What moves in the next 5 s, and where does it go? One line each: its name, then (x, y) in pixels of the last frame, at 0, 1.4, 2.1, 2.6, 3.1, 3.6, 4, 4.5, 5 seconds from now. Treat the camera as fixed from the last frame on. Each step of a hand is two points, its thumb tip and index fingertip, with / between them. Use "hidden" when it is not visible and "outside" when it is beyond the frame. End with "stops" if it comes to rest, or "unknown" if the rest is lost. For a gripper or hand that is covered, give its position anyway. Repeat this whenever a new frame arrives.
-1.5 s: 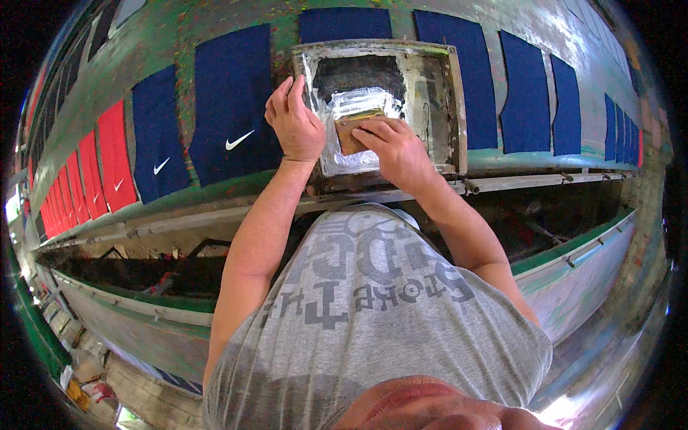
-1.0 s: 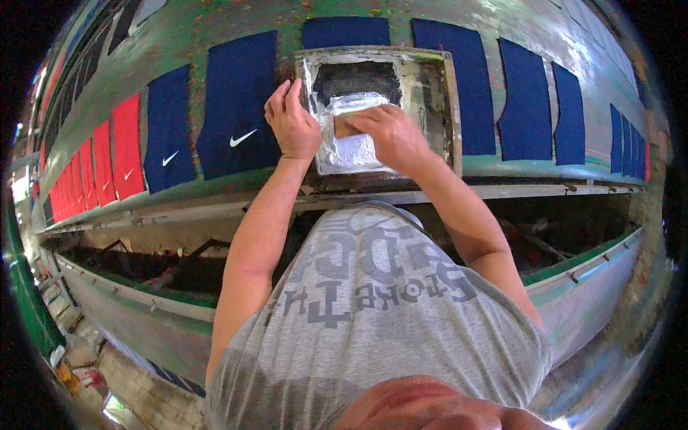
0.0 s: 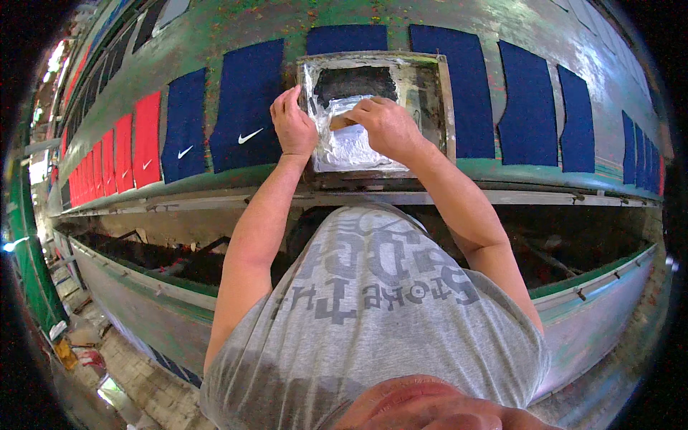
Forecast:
wooden screen printing frame: (374, 114) (378, 116) (378, 118) (374, 111) (378, 109) (381, 107) (387, 107) stops
small wooden squeegee: (349, 120) (357, 172) (357, 173) (367, 175) (364, 176) (359, 176) (376, 175) stops
left hand: (298, 107)/(298, 85) (307, 101)/(306, 93) (315, 140)/(303, 118) (320, 145)/(318, 132) (320, 144)/(320, 135) (309, 144)/(306, 135) (325, 140)/(321, 136) stops
right hand: (368, 129)/(346, 121) (365, 183)/(360, 160) (334, 53)/(344, 54) (327, 33)/(350, 39) (464, 76)/(473, 66) (472, 128)/(462, 117) (487, 134)/(478, 123) (483, 134)/(478, 122) (473, 136)/(475, 125)

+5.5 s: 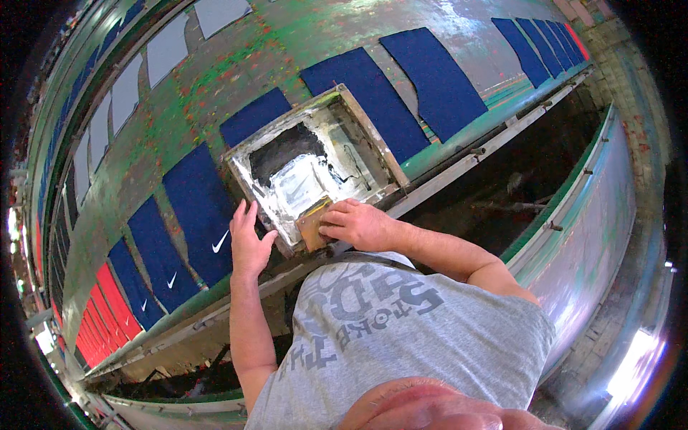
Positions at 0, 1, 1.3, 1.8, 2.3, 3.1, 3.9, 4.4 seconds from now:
small wooden squeegee: (317, 226) (311, 199) (315, 199) (315, 208) (318, 209) (298, 181) (324, 225) (327, 220)
left hand: (272, 233)/(253, 203) (277, 224)/(268, 202) (273, 217)/(267, 201) (276, 218)/(272, 209) (275, 215)/(273, 209) (270, 214)/(260, 195) (270, 231)/(255, 201) (268, 231)/(255, 200)
right hand: (338, 239)/(322, 231) (332, 206)/(309, 198) (336, 199)/(311, 194) (335, 204)/(312, 203) (337, 206)/(315, 206) (319, 177)/(299, 175) (344, 237)/(328, 226) (388, 201)/(395, 196)

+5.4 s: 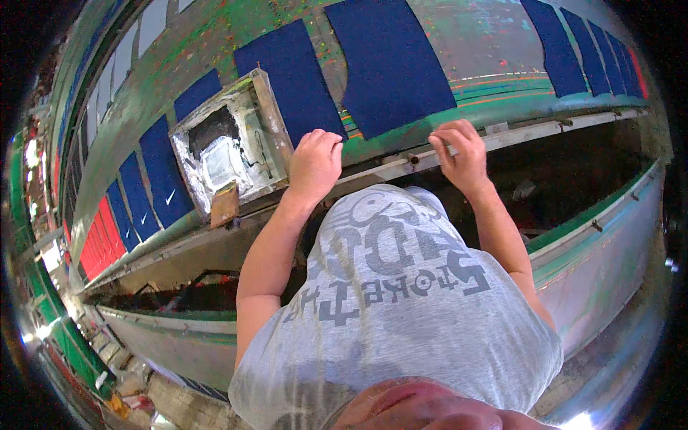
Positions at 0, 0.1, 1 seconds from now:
left hand: (343, 145)/(337, 142) (351, 142)/(341, 139) (304, 142)/(304, 139)
right hand: (432, 138)/(437, 136) (448, 130)/(453, 128) (442, 121)/(444, 114)

